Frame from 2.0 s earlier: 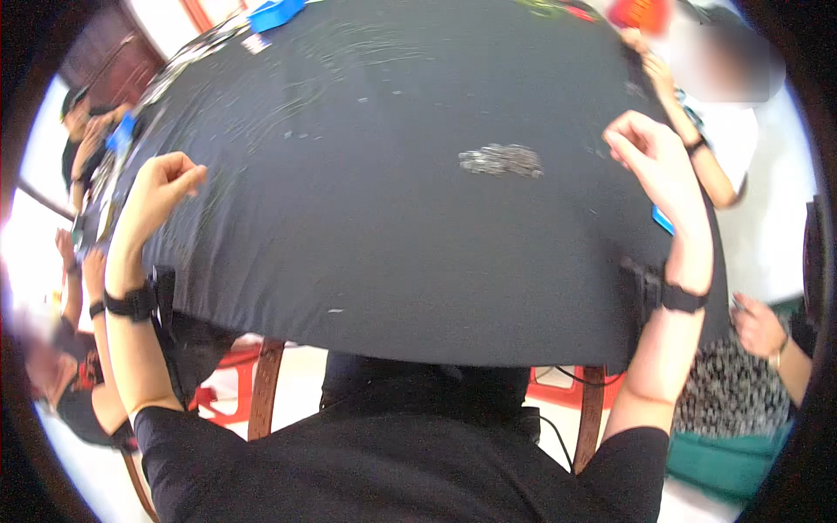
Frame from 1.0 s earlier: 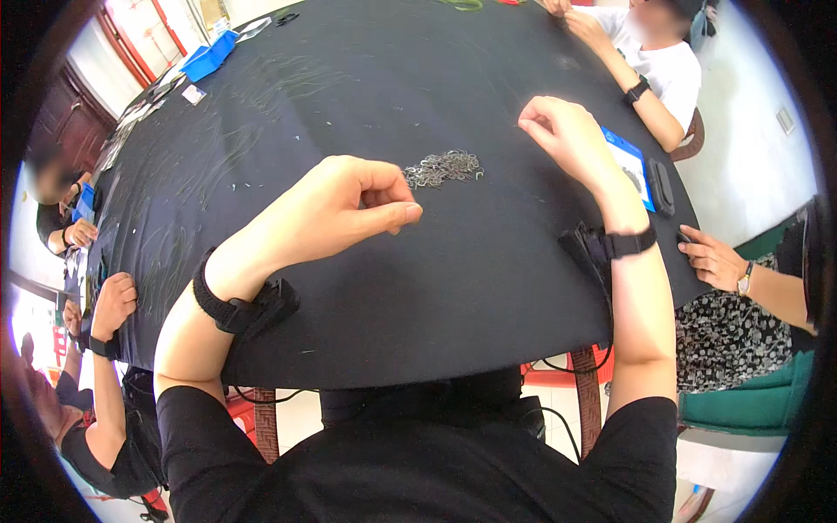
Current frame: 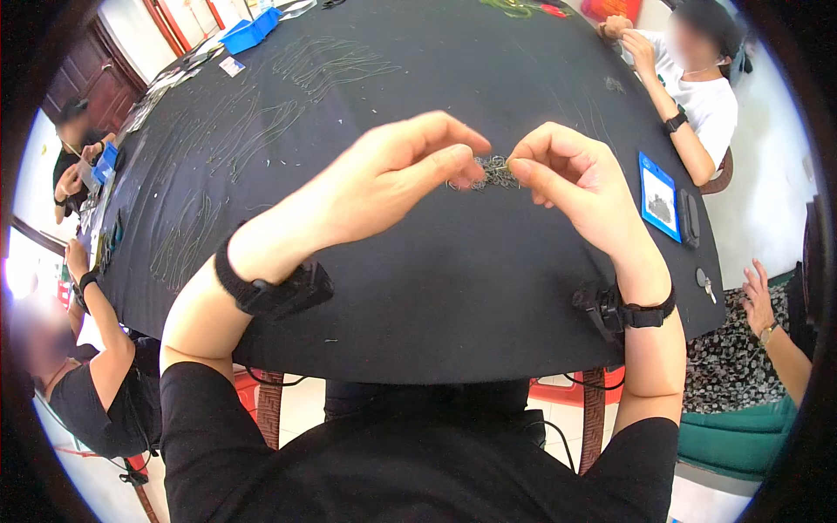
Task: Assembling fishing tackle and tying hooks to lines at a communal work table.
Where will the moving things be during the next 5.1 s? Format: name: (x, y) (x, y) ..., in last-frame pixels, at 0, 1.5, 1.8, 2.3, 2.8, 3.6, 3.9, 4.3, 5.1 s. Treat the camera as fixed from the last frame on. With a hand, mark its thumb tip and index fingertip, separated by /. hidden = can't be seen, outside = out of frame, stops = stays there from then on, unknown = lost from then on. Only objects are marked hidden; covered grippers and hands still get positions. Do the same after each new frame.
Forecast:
thin green fishing line: (458, 191) (389, 252) (394, 252) (393, 245) (402, 250) (308, 242) (317, 243) stops
small metal fish hook: hidden (515, 191) (519, 170) (510, 177) (495, 191) (490, 189) (489, 191) (496, 189) (498, 202)
left hand: (467, 156)/(481, 151) (449, 188)/(448, 195) (452, 187)/(451, 196) (449, 179)/(453, 186) (456, 177)/(457, 181) (478, 190)/(476, 199) (477, 191)/(477, 198) (482, 186)/(483, 194) (489, 195)/(490, 206)
right hand: (517, 167)/(514, 170) (527, 195)/(529, 189) (530, 179)/(538, 177) (523, 186)/(514, 176) (512, 201)/(509, 190) (502, 196)/(501, 189) (500, 197)/(504, 189) (507, 193)/(514, 193) (513, 209)/(517, 203)

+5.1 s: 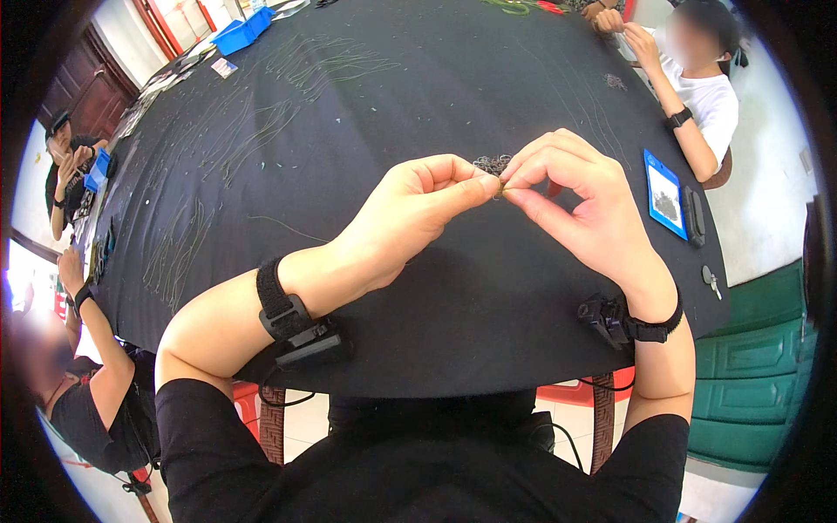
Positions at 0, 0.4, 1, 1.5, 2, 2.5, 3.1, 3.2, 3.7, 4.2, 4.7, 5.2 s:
right hand: (519, 195)/(523, 188) (525, 190)/(532, 185) (519, 200)/(524, 187) (515, 205)/(516, 185) (525, 196)/(527, 184) (534, 188)/(532, 180) (533, 195)/(535, 184) stops

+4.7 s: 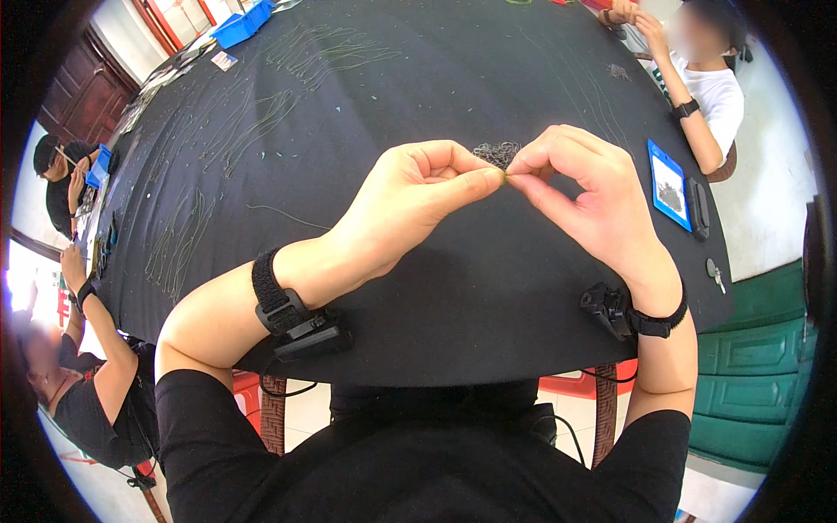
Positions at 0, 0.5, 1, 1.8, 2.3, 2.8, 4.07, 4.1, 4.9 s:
thin green fishing line: (311, 225) (311, 226) (309, 228) (311, 227) (311, 226) (309, 225) (432, 256) (427, 259) (535, 134)
small metal fish hook: (505, 175) (506, 173) (506, 171) (505, 177) (503, 180) (502, 179) (484, 119) (486, 120) (478, 135)
left hand: (496, 174)/(494, 182) (488, 166)/(499, 180) (492, 168)/(501, 179) (485, 150)/(507, 164) (498, 176)/(501, 183) (495, 178)/(492, 189) (476, 113)/(478, 127) (479, 113)/(479, 128) (469, 131)/(469, 141)
right hand: (524, 185)/(528, 170) (526, 182)/(529, 167) (528, 179)/(530, 166) (531, 182)/(529, 173) (522, 190)/(527, 176) (521, 189)/(529, 173) (525, 173)/(509, 181) (518, 175)/(497, 172) (663, 87)/(645, 69)

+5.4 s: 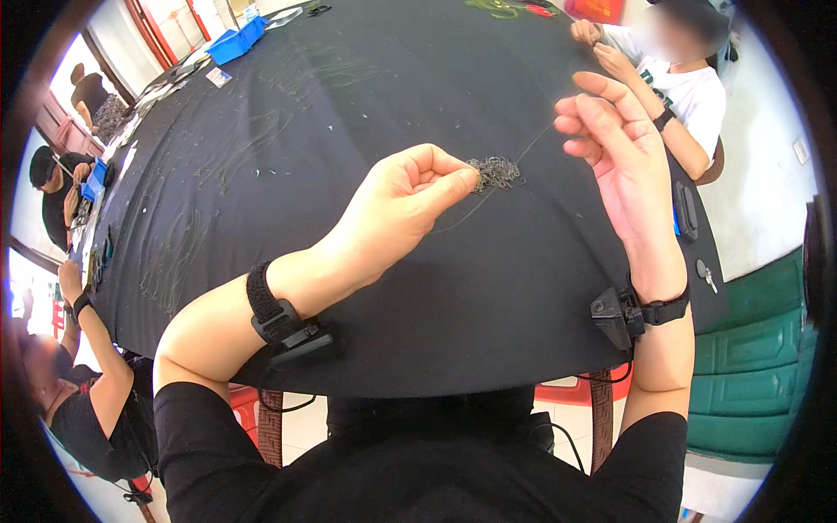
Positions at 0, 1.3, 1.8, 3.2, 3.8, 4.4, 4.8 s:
thin green fishing line: (487, 196) (482, 248) (483, 252) (484, 256) (483, 255) (481, 252) (477, 247)
small metal fish hook: (477, 175) (493, 185) (493, 188) (494, 186) (495, 186) (484, 188) (475, 182)
left hand: (474, 174)/(471, 183) (486, 187)/(482, 193) (484, 190)/(481, 193) (484, 189)/(483, 190) (483, 189)/(482, 191) (473, 190)/(470, 196) (463, 182)/(465, 188)
right hand: (595, 102)/(579, 79) (509, 182)/(507, 181) (506, 187)/(509, 187) (509, 183)/(507, 181) (506, 188)/(511, 189) (550, 405)/(571, 400) (645, 365)/(651, 359)

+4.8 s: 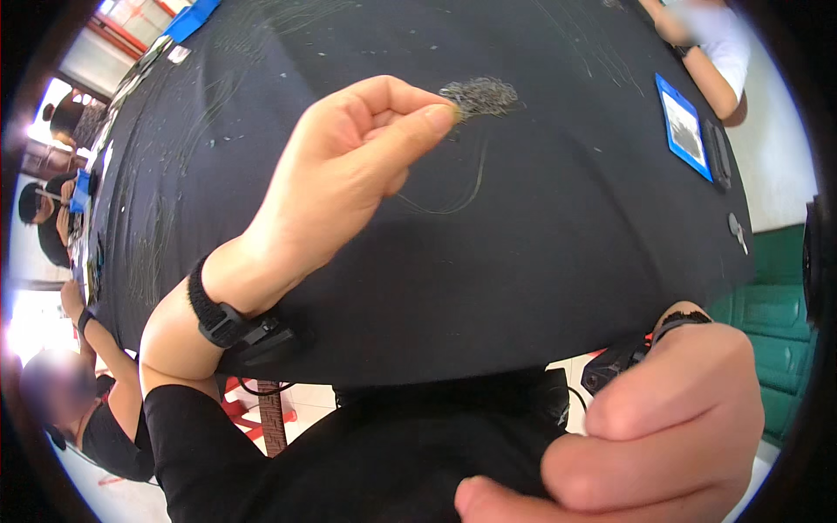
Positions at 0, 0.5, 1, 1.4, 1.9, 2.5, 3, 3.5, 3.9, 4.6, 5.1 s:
thin green fishing line: (468, 200) (475, 204) (474, 207) (478, 210) (480, 211) (478, 205) (456, 203) (420, 211) (439, 178) (461, 178) (424, 184)
small metal fish hook: (459, 112) (477, 111) (479, 119) (479, 117) (480, 120) (466, 115) (453, 97) (450, 85) (437, 78) (465, 111) (441, 88)
left hand: (441, 113)/(448, 122) (464, 113)/(464, 121) (469, 117)/(467, 132) (467, 117)/(465, 134) (466, 126)/(452, 137) (455, 118)/(442, 128) (444, 94)/(440, 115) (428, 76)/(435, 96) (425, 73)/(424, 92) (454, 122)/(436, 127) (434, 93)/(422, 106)
right hand: (680, 362)/(689, 360) (498, 150)/(520, 72) (506, 134)/(512, 81) (508, 131)/(512, 109) (511, 123)/(513, 113) (507, 122)/(504, 114) (473, 135)/(478, 125) (454, 121)/(444, 127) (459, 129)/(468, 127) (498, 93)/(500, 86) (452, 124)/(464, 136)

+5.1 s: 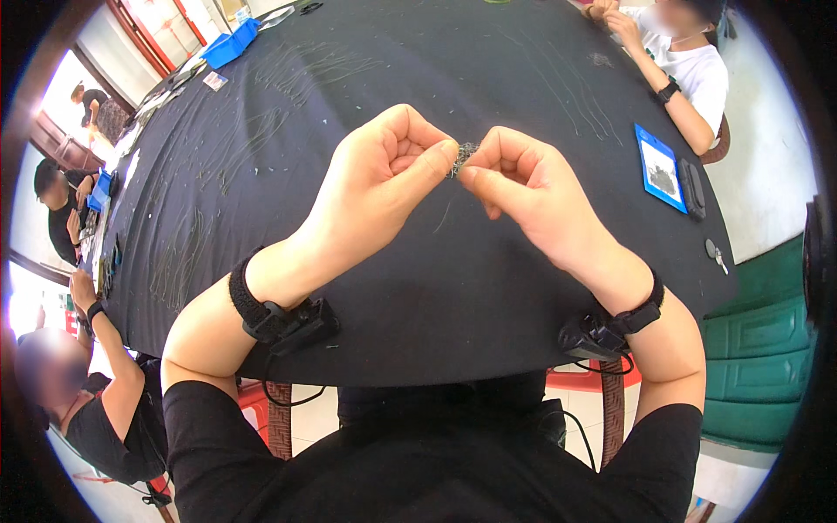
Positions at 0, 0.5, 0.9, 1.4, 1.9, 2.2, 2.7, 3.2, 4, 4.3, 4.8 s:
thin green fishing line: (443, 216) (446, 216) (459, 212) (467, 212) (452, 208) (436, 207) (442, 194) (473, 179) (481, 179) (467, 178) (451, 179)
small metal fish hook: (459, 146) (458, 142) (452, 133) (471, 160) (471, 151) (462, 141) (465, 147) (480, 161) (477, 157) (473, 152) (467, 146)
left hand: (454, 150)/(445, 159) (453, 140)/(446, 151) (445, 134)/(440, 145) (461, 167)/(449, 172) (457, 162)/(450, 164) (453, 147)/(449, 150) (451, 151)/(445, 154) (462, 168)/(455, 170) (461, 164)/(453, 167) (458, 158)/(450, 164) (453, 152)/(452, 152)
right hand: (465, 172)/(473, 182) (460, 175)/(470, 187) (472, 176)/(478, 173) (489, 163)/(490, 149) (477, 149)/(479, 157) (460, 176)/(471, 187) (481, 170)/(482, 166) (488, 141)/(488, 137) (491, 158)/(491, 148) (482, 146)/(482, 149) (474, 180)/(481, 174)

